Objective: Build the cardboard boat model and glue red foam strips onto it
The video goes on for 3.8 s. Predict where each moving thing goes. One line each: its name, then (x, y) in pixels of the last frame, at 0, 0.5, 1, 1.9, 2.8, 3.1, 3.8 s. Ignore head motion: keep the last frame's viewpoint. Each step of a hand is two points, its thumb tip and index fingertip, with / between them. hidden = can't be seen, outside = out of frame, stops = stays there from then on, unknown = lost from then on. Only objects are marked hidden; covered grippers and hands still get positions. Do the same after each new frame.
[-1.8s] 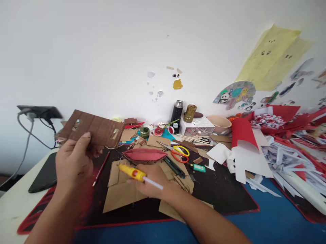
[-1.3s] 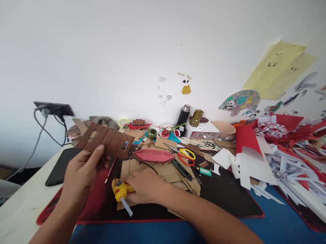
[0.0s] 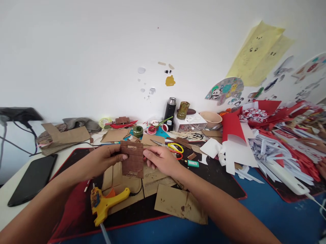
brown slotted cardboard panel: (132, 159) (139, 154) (142, 143) (145, 141) (144, 145) stops
left hand: (130, 156)/(130, 157) (137, 151)/(135, 154) (136, 142)/(137, 142) (132, 160)/(131, 148) stops
right hand: (141, 151)/(145, 161) (142, 154)/(140, 153) (146, 146)/(151, 154) (149, 146)/(155, 153) (148, 148)/(155, 155) stops

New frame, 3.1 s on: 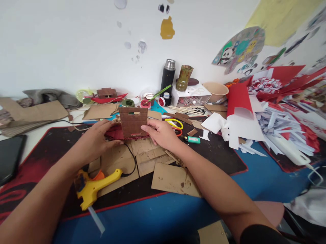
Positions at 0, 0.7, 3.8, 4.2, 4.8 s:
red cardboard boat hull: (125, 136) (125, 135) (133, 135) stops
left hand: (124, 136)/(121, 124) (124, 137)/(122, 125) (131, 135)/(133, 134) unknown
right hand: (140, 126)/(148, 133) (141, 127)/(150, 134) (143, 135)/(144, 133) (143, 134)/(144, 134) (142, 138)/(142, 134)

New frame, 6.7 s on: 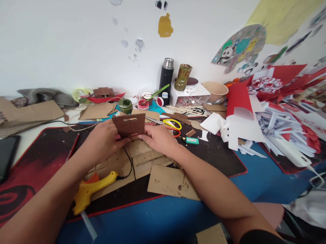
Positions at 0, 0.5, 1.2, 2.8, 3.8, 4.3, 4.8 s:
brown slotted cardboard panel: (129, 125) (132, 125) (126, 121) (125, 120) (126, 120) (126, 120) (129, 118)

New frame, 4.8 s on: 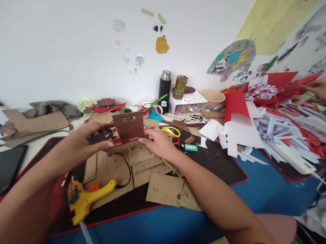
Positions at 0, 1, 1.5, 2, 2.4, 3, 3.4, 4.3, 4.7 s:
brown slotted cardboard panel: (129, 127) (128, 133) (126, 136) (128, 136) (120, 115) (145, 122) (153, 125) (136, 123) (139, 117)
red cardboard boat hull: (125, 142) (114, 150) (110, 151) (110, 149) (110, 134) (126, 131) (131, 133) (123, 139) (125, 139)
left hand: (115, 139)/(116, 127) (115, 139)/(117, 146) (115, 141)/(118, 144) (115, 138)/(118, 140) (108, 131)/(114, 125) (120, 132)/(124, 126) (130, 141)/(132, 126) (120, 135)/(116, 128) (120, 131)/(117, 124)
right hand: (138, 139)/(139, 141) (137, 144)/(136, 145) (135, 145)/(134, 145) (136, 138)/(134, 132) (141, 128)/(142, 130) (129, 142)/(131, 139) (131, 139)/(141, 148) (129, 146)/(137, 148) (134, 140)/(139, 146)

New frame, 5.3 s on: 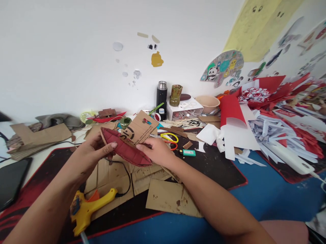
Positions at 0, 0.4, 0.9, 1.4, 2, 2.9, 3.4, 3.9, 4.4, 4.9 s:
brown slotted cardboard panel: (140, 129) (137, 126) (138, 127) (138, 126) (138, 126) (141, 137) (138, 136) (136, 135) (135, 134) (135, 125)
red cardboard boat hull: (126, 148) (127, 148) (128, 147) (128, 146) (128, 146) (122, 151) (124, 151) (127, 150) (131, 147) (134, 143)
left hand: (120, 142)/(117, 137) (119, 141)/(113, 142) (122, 140)/(115, 140) (121, 140)/(114, 140) (121, 139)/(116, 138) (123, 132)/(123, 137) unknown
right hand: (135, 145)/(135, 148) (137, 143)/(138, 143) (139, 142)/(140, 144) (139, 142)/(140, 143) (139, 141)/(142, 143) (131, 154)/(130, 150) (137, 146)/(137, 132) (139, 139)/(142, 143) (143, 137)/(142, 141) (154, 122)/(152, 126)

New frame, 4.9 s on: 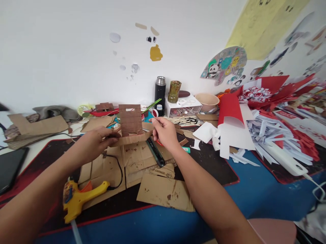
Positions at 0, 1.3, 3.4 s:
brown slotted cardboard panel: (130, 120) (132, 127) hidden
red cardboard boat hull: (129, 138) (131, 144) (123, 132)
right hand: (150, 117)/(148, 122) (138, 136)/(142, 141) (134, 141)/(130, 140)

